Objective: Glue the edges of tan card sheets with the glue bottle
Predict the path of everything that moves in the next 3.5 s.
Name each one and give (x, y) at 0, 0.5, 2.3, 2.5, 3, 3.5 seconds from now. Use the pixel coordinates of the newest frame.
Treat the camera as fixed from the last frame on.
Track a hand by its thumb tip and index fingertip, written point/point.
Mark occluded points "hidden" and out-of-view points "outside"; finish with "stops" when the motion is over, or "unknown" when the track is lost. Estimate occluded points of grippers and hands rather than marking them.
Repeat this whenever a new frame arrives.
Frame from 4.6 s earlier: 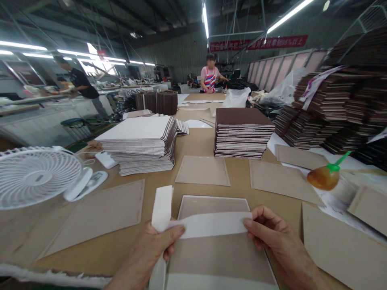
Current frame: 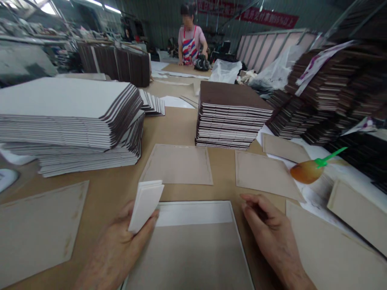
bundle of white strips: (146, 207) (147, 207) hidden (145, 207) (145, 206) (134, 207)
right hand: (243, 205)/(238, 202) (239, 223)/(226, 218) (237, 220)/(224, 212) (236, 220)/(223, 213) (236, 219)/(225, 210) (232, 222)/(221, 216)

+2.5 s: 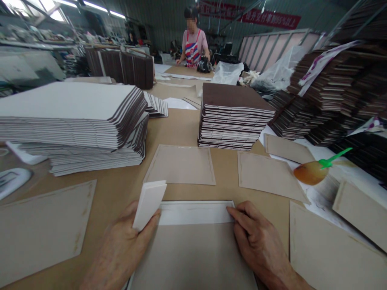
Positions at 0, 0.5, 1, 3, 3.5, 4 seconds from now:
bundle of white strips: (149, 205) (149, 205) (139, 206) (156, 95) (190, 97) (197, 91)
single white strip: (195, 213) (196, 213) (192, 213) hidden (235, 107) (239, 103)
white-edged panel with tan card: (193, 252) (195, 251) (193, 256) hidden (238, 96) (242, 92)
left hand: (156, 210)/(156, 212) (156, 210)/(154, 215) (148, 212)/(149, 214) (189, 98)/(188, 104) (207, 95)/(205, 103) (212, 92)/(208, 102)

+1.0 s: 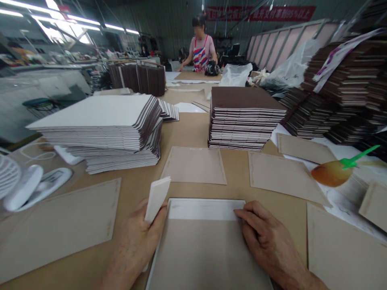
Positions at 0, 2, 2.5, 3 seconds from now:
bundle of white strips: (157, 201) (173, 103) (200, 102) (207, 96)
single white strip: (204, 210) hidden (244, 108) (248, 104)
white-edged panel with tan card: (207, 250) hidden (246, 98) (251, 93)
left hand: (165, 207)/(166, 210) (201, 104)/(199, 109) (216, 99)/(214, 107) (221, 96)/(217, 105)

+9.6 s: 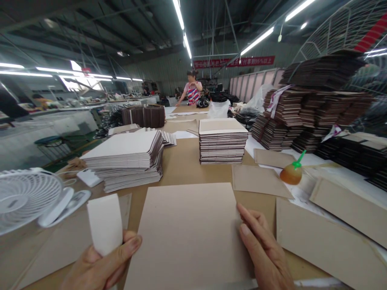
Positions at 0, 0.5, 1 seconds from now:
bundle of white strips: hidden (141, 231) (152, 235)
tan card sheet: (190, 238) (199, 245) (199, 240)
right hand: (243, 226)/(236, 205) (240, 233)/(236, 215) (236, 230)/(234, 216)

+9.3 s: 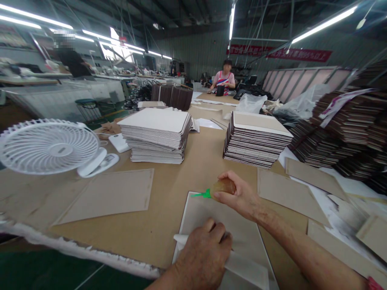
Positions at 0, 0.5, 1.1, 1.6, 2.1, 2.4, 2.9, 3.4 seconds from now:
glue bottle with green nozzle: (221, 188) (216, 188) (206, 182) (205, 181) (204, 182) (204, 181) (215, 180) (226, 181)
left hand: (225, 255)/(230, 246) (227, 257)/(229, 246) (224, 256)/(229, 248) (223, 254)/(229, 248) (221, 254)/(229, 249) (221, 254)/(230, 247) (221, 254)/(230, 248) (217, 255)/(231, 245)
right hand: (216, 193)/(219, 181) (213, 192)/(214, 182) (206, 186)/(206, 178) (204, 185)/(205, 179) (205, 183)/(205, 178) (205, 182)/(205, 177) (215, 182)/(215, 178) (228, 184)/(228, 181)

